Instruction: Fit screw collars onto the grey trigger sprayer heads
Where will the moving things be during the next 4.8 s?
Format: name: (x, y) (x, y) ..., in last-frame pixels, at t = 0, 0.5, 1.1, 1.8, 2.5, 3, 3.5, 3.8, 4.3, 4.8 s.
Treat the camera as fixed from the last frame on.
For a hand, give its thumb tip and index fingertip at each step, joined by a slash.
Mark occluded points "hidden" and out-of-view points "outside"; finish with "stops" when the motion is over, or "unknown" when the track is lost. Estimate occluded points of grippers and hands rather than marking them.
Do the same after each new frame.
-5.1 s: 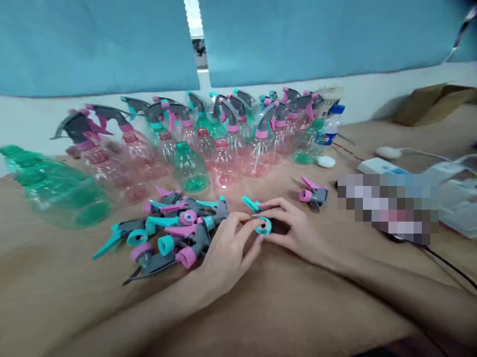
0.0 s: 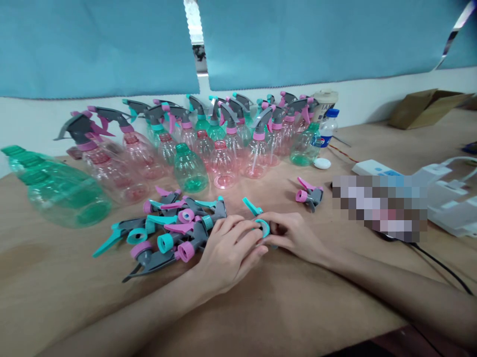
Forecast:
grey sprayer head with teal trigger and collar: (262, 222) (259, 227) (260, 224) (262, 222) (264, 224) (349, 223) (340, 224) (321, 222) stops
small white gasket: (263, 228) (262, 229) (260, 230) (261, 228) (258, 232) (341, 219) (333, 222) (327, 231) stops
left hand: (264, 247)/(264, 238) (271, 255)/(266, 245) (251, 234)/(254, 241) (255, 235)/(258, 227) (258, 243)/(260, 243) (245, 246)/(248, 247) (227, 245)/(230, 246) (200, 244)/(207, 240) (176, 265)/(182, 254) (191, 265)/(194, 247)
right hand: (258, 240)/(255, 228) (257, 247)/(251, 234) (257, 244)/(254, 233) (257, 242)/(255, 232) (257, 243)/(253, 227) (334, 231)/(334, 217) (324, 230)/(327, 214) (323, 253)/(328, 214) (335, 254)/(351, 221) (319, 236)/(321, 227)

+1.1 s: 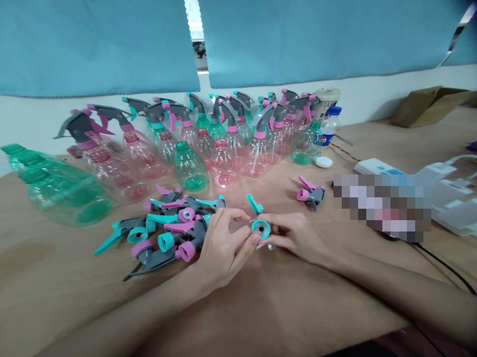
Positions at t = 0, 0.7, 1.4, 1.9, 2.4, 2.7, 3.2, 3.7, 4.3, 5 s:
grey sprayer head with teal trigger and collar: (262, 223) (263, 221) (265, 224) (350, 222) (341, 223) (324, 220) stops
grey sprayer head with pink trigger and collar: (197, 238) (197, 238) (197, 238) (197, 238) (197, 238) (197, 238) (197, 238) (197, 245) (196, 257) (241, 225)
small white gasket: (261, 229) (262, 227) (258, 231) (342, 218) (334, 221) (329, 228) stops
small white gasket: hidden hidden hidden hidden hidden hidden hidden hidden (188, 265) (237, 226)
left hand: (252, 233)/(255, 240) (256, 234)/(259, 226) (259, 242)/(261, 242) (246, 245)/(249, 246) (228, 244)/(231, 245) (201, 243)/(207, 239) (177, 264)/(183, 253) (191, 264)/(195, 246) (189, 274)/(190, 257) (231, 236)/(232, 230)
right hand: (258, 244)/(254, 232) (258, 241)/(256, 231) (258, 242)/(254, 226) (336, 230)/(336, 216) (326, 229)/(329, 213) (324, 253)/(329, 213) (336, 254)/(353, 220) (321, 235)/(322, 226) (257, 252)/(256, 240) (243, 235)/(240, 226)

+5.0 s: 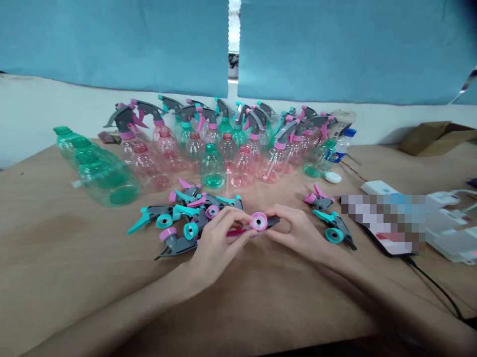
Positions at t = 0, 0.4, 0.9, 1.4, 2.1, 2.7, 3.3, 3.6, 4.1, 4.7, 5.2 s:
small white gasket: (259, 222) (259, 233) (259, 227) (257, 231) (257, 233) (257, 237) (255, 239) (254, 238) (256, 235) (252, 232) (252, 231)
left hand: (254, 230)/(255, 225) (255, 239)/(259, 235) (253, 239)/(261, 227) (251, 235)/(258, 232) (250, 234)/(258, 234) (250, 239)/(254, 239) (250, 242)/(253, 242) (249, 242)/(253, 243) (254, 241)/(255, 238) (252, 236)/(251, 232) (252, 234)/(251, 232)
right hand: (262, 231)/(260, 224) (262, 236)/(255, 226) (261, 234)/(254, 223) (259, 237)/(254, 230) (258, 241)/(254, 231) (259, 242)/(255, 234) (259, 240)/(255, 233) (260, 239)/(255, 231) stops

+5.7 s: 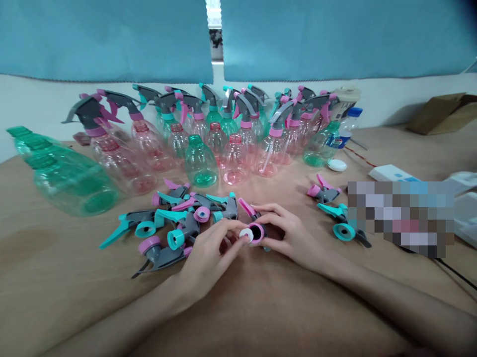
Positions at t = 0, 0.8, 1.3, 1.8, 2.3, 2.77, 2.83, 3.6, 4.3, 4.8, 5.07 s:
grey sprayer head with pink trigger and collar: (256, 228) (256, 227) (254, 232) (254, 236) (256, 236) (256, 233) (257, 231) (258, 230) (256, 241) stops
small white gasket: (246, 235) (247, 237) (246, 235) (251, 241) (255, 247) (238, 280) (238, 280) (248, 257) (256, 248) stops
left hand: (246, 239)/(248, 234) (247, 240)/(247, 234) (243, 237)/(244, 235) (250, 246)/(245, 242) (249, 254)/(257, 245) (252, 266)/(258, 254) (256, 277)/(256, 261) (247, 255)/(244, 262) (248, 263)/(258, 256) (253, 273)/(262, 257) (252, 271)/(260, 256)
right hand: (258, 240)/(251, 229) (256, 240)/(251, 229) (254, 248)/(249, 235) (255, 252)/(249, 239) (256, 251)/(250, 238) (257, 249)/(251, 237) (258, 247)/(252, 234) (258, 243)/(254, 231) (254, 258)/(249, 244) stops

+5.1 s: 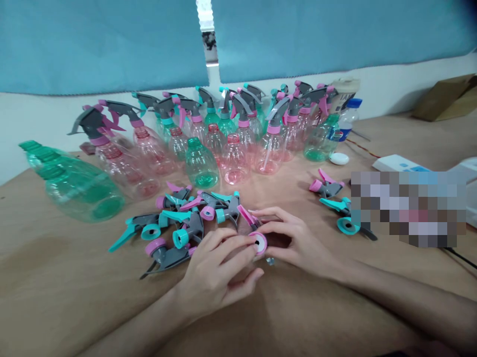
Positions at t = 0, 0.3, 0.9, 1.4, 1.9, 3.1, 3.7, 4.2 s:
grey sprayer head with pink trigger and collar: (258, 237) (258, 236) (257, 240) (257, 239) (264, 221) (338, 191) stops
grey sprayer head with teal trigger and collar: (232, 207) (232, 207) (232, 207) (232, 207) (232, 207) (228, 215) (247, 220) (253, 226)
small white gasket: (258, 243) (257, 242) (258, 244) (258, 246) (264, 227) hidden hidden hidden
left hand: (255, 267)/(262, 252) (256, 266)/(262, 253) (257, 266)/(267, 257) (248, 264)/(262, 260) (238, 245)/(246, 243) (245, 256)/(250, 258) (241, 257)/(248, 257) (243, 251)/(249, 234)
right hand: (259, 252)/(252, 240) (258, 251)/(252, 240) (257, 255)/(251, 245) (260, 253)/(256, 244) (262, 237)/(261, 224) (221, 225)/(221, 213) (247, 234)/(244, 227) (253, 242)/(252, 229)

